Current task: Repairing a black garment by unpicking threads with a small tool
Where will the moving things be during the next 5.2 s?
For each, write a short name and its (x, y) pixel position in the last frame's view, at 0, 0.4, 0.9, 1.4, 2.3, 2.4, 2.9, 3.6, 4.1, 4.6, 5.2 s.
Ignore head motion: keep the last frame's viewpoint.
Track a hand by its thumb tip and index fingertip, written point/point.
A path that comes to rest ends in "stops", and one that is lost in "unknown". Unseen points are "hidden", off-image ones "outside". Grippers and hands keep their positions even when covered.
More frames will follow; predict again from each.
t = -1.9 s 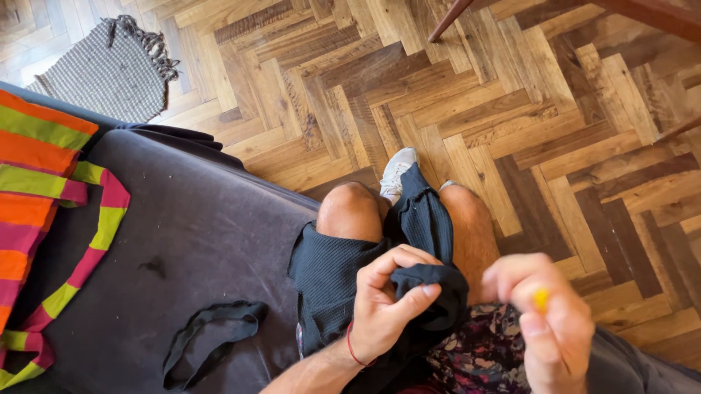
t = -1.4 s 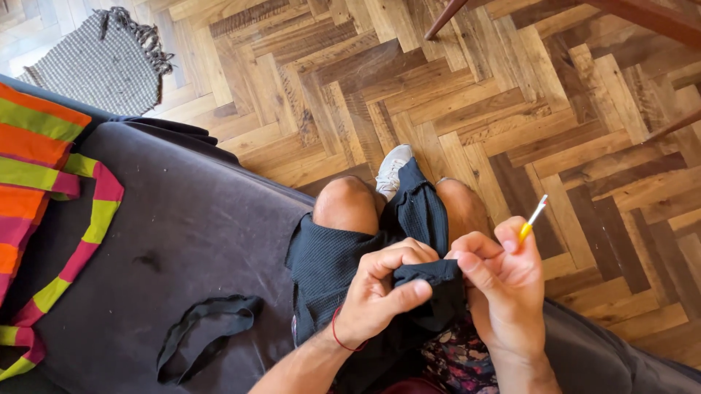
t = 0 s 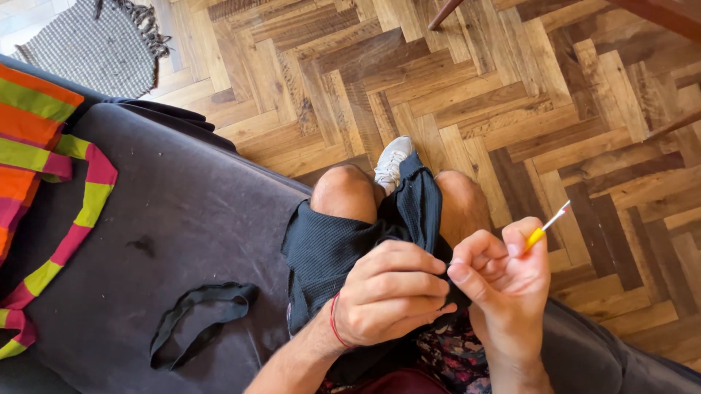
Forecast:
yellow-handled seam ripper: (539, 233) (480, 332) (459, 313) (456, 311) (456, 301) (460, 300) (538, 255) (543, 249) (519, 274) (449, 308) (451, 307)
left hand: (450, 305)/(442, 298) (440, 294)/(439, 284) (438, 287)/(431, 276) (439, 288)/(431, 276) (440, 295)/(443, 286) (437, 291)/(438, 281) (447, 288)/(440, 280) (443, 281)/(439, 274) (432, 287)/(431, 280) (423, 275)/(423, 272) (427, 277)/(427, 274)
right hand: (455, 265)/(515, 256) (483, 324)/(473, 358) (454, 309)/(454, 342) (451, 306)/(448, 336) (459, 303)/(444, 323) (461, 302)/(448, 320) (463, 278)/(514, 276) (471, 269)/(517, 266) (484, 293)/(493, 293) (449, 306)/(454, 344) (449, 309)/(447, 339)

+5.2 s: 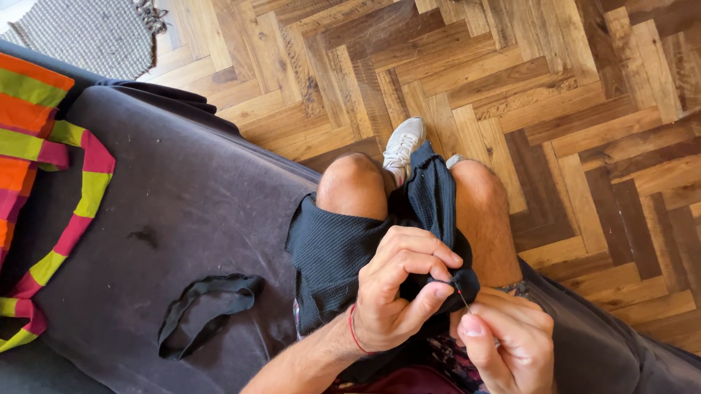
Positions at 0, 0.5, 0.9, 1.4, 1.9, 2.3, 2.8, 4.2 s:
black waffle-knit garment: (375, 235) (376, 236) (377, 237) (368, 239) (382, 244) (392, 240) (378, 237) (378, 238)
yellow-handled seam ripper: (470, 312) (472, 297) (555, 248) (579, 243) (523, 211) (548, 219) (559, 218) (563, 219)
left hand: (446, 284)/(445, 278) (457, 287)/(456, 279) (462, 288)/(460, 277) (469, 297)/(457, 274) (465, 305)/(468, 307) (482, 313)/(467, 310) (495, 296)/(473, 294) (479, 295)/(462, 295)
right hand: (469, 317)/(465, 344) (475, 305)/(466, 335) (480, 279)/(530, 274) (483, 266)/(544, 262) (462, 259)/(506, 240) (468, 266)/(523, 243) (485, 253)/(533, 242) (475, 259)/(535, 247)

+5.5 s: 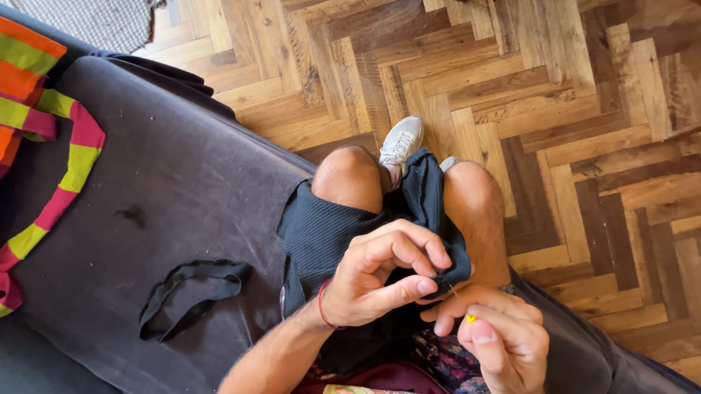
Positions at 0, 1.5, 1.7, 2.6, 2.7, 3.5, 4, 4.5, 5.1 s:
yellow-handled seam ripper: (470, 317) (465, 307) (463, 302) (465, 308) (465, 308) (458, 305) (452, 302) (447, 294) (449, 304)
left hand: (433, 285)/(429, 276) (438, 286)/(435, 278) (441, 288)/(436, 279) (429, 281)/(431, 275) (428, 280)/(431, 275) (429, 295)/(417, 276) (415, 284)/(406, 273) (425, 302)/(413, 291) (414, 289)/(399, 279)
right hand: (477, 319)/(459, 351) (467, 309)/(447, 334) (472, 308)/(456, 338) (469, 311)/(426, 312) (468, 309)/(428, 312) (464, 308)/(429, 321) (454, 306)/(429, 318) (458, 300)/(452, 332) (454, 306)/(442, 334)

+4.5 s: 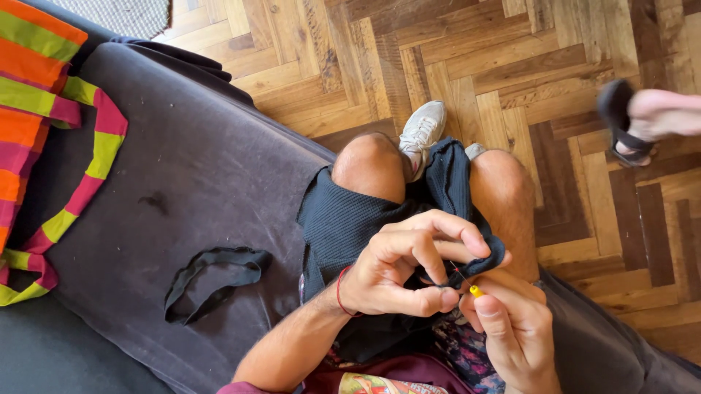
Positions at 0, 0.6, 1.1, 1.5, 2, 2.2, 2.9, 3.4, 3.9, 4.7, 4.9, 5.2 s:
black waffle-knit garment: (383, 216) (384, 213) (381, 216) (381, 215) (390, 223) (389, 224) (390, 222) (396, 221) (394, 220) (393, 224) (397, 225) (399, 224)
yellow-handled seam ripper: (474, 290) (476, 300) (472, 295) (475, 303) (551, 314) (557, 302) (590, 220) (603, 224) (587, 265) (597, 239) (591, 238) (624, 270)
left hand: (452, 299)/(439, 287) (440, 284)/(425, 274) (455, 295)/(434, 286) (441, 290)/(425, 281) (473, 300)/(451, 294) (476, 304)/(458, 299) (472, 300)/(450, 289) (470, 295)/(445, 284) (475, 294)/(451, 285) (492, 310)/(477, 295) (495, 312)/(475, 306) (478, 304)/(453, 294)
right hand: (487, 297)/(478, 328) (482, 303)/(467, 330) (478, 299)/(454, 316) (482, 302)/(463, 328) (488, 297)/(539, 314) (486, 293)/(550, 317) (531, 255)/(564, 254) (519, 240)/(566, 247) (501, 288)/(554, 279) (505, 255)/(563, 259) (490, 259)/(557, 259) (579, 288)/(577, 283)

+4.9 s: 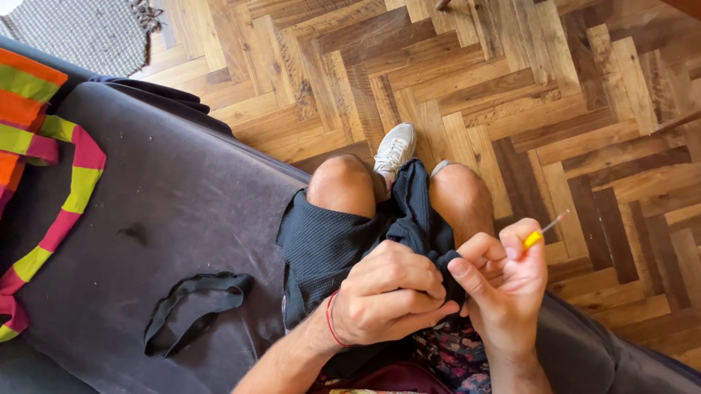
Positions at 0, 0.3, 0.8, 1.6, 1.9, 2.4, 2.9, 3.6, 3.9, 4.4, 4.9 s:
yellow-handled seam ripper: (536, 236) (558, 260) (452, 307) (452, 301) (442, 303) (455, 317) (470, 297) (552, 280) (562, 250) (504, 296) (453, 311)
left hand: (456, 308)/(439, 304) (441, 302)/(419, 295) (422, 289)/(419, 281) (423, 294)/(412, 291) (407, 282)/(407, 280) (423, 295)/(414, 292) (414, 293)/(406, 286) (458, 303)/(442, 282) (455, 292)/(448, 279) (438, 295)/(423, 286) (426, 293)/(415, 286)
right hand: (454, 263)/(511, 258) (521, 278)/(526, 277) (451, 307)/(446, 334) (456, 302)/(436, 327) (444, 306)/(426, 323) (442, 300)/(431, 321) (466, 299)/(453, 325) (470, 285)/(525, 294) (483, 261)/(533, 272) (512, 298)/(491, 321) (455, 313)/(439, 334)

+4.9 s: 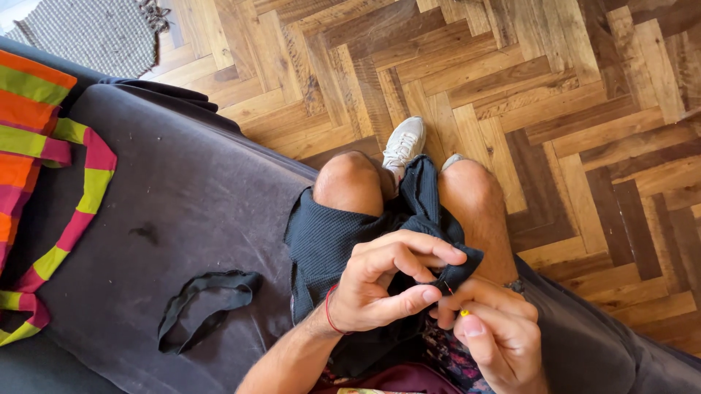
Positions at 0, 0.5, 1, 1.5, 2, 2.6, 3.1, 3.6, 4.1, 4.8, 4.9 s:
yellow-handled seam ripper: (464, 312) (463, 309) (466, 307) (459, 312) (458, 299) (458, 315) (454, 307) (455, 311) (454, 307) (451, 312) (451, 312)
left hand: (436, 295)/(424, 287) (440, 301)/(431, 292) (435, 300)/(420, 294) (431, 296)/(416, 291) (447, 310)/(429, 304) (430, 300)/(413, 293) (424, 295)/(408, 289) (431, 297)/(414, 294) (439, 306)/(417, 304) (423, 300)/(403, 296) (426, 301)/(405, 298)
right hand: (466, 315)/(450, 335) (465, 311)/(450, 333) (472, 308)/(444, 327) (463, 316)/(432, 323) (467, 306)/(455, 334) (462, 318)/(429, 324) (460, 313)/(434, 325) (461, 316)/(440, 329) (457, 308)/(451, 337) (457, 317)/(424, 316) (457, 318)/(431, 322)

